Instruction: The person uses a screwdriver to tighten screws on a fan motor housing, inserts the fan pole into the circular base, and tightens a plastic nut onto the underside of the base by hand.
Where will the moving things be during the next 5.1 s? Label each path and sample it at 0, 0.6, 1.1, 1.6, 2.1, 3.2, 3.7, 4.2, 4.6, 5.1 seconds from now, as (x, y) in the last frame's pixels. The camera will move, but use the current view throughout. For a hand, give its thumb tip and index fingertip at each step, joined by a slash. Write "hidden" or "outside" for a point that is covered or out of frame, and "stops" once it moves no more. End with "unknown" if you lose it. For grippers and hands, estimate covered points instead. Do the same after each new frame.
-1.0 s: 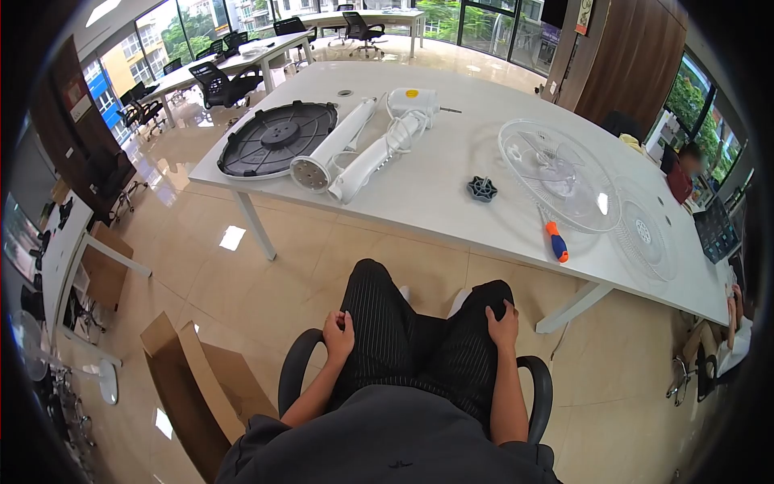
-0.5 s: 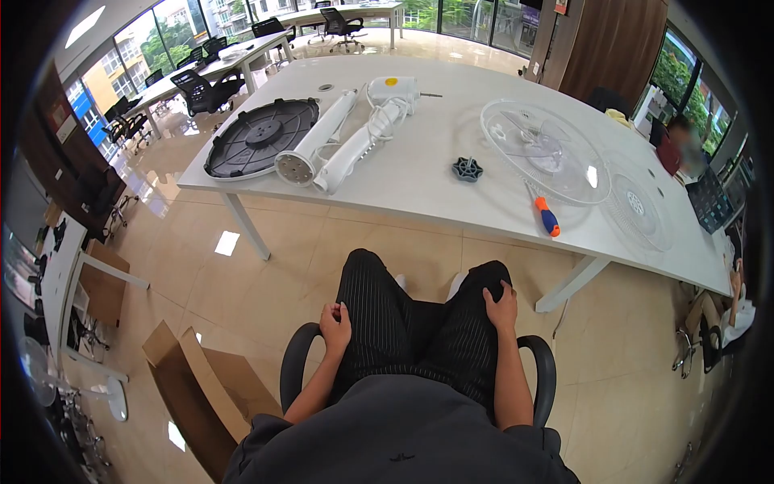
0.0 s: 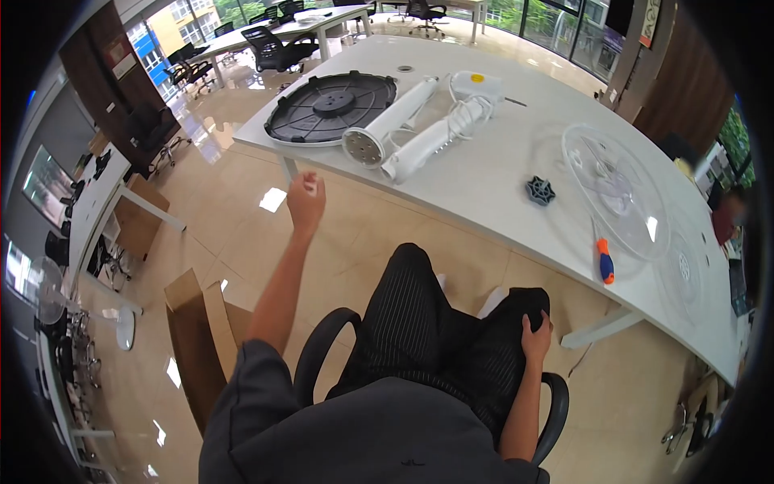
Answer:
round black and white fan base: (333, 104) (333, 104) (333, 104) (333, 104) (333, 104) (333, 104) (322, 94) (317, 94) (315, 94) (310, 65)
white flanged fan pole: (394, 116) (394, 116) (394, 116) (394, 116) (394, 116) (394, 116) (394, 116) (394, 123) (399, 94) (612, 19)
left hand: (320, 179)/(313, 176) (326, 159)/(322, 142) (327, 162)/(323, 144) (335, 188)/(328, 160) (329, 153)/(325, 131) (331, 147)/(332, 137) (302, 112)/(302, 103) (289, 96)/(287, 86) (288, 94)/(287, 88) (299, 26)/(288, 25)
right hand: (526, 317)/(544, 311) (524, 314)/(541, 308) (527, 315)/(545, 310) (527, 316)/(544, 311) (527, 315)/(543, 309) (525, 314)/(542, 309) (445, 162)/(443, 145) (400, 127)/(379, 122) (396, 87)/(380, 75) unknown

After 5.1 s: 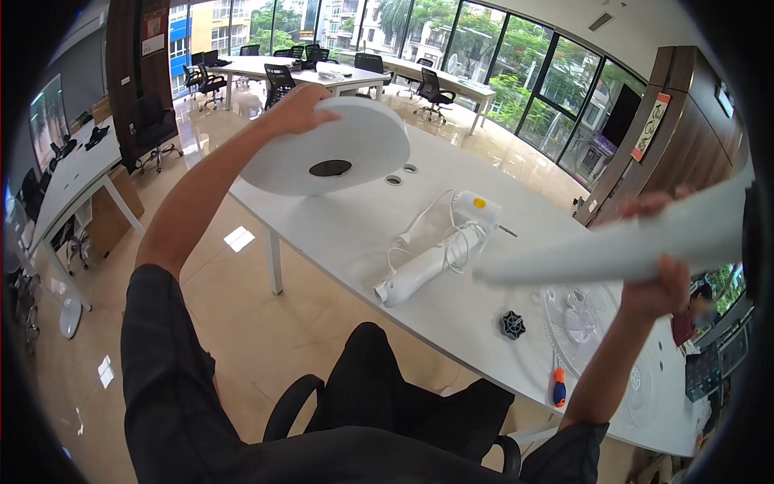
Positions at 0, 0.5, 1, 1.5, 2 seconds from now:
round black and white fan base: (327, 150) (266, 178) (210, 169) (345, 222) (484, 407)
white flanged fan pole: (641, 246) (423, 358) (311, 335) (344, 363) (399, 441)
left hand: (336, 119)/(325, 109) (293, 85)/(271, 92) (235, 57)/(209, 57) (421, 436)/(480, 423) outside
right hand: (667, 258)/(671, 180) (395, 370)/(404, 348) (273, 337)/(281, 310) (304, 350)/(324, 312) (386, 367)/(395, 347)

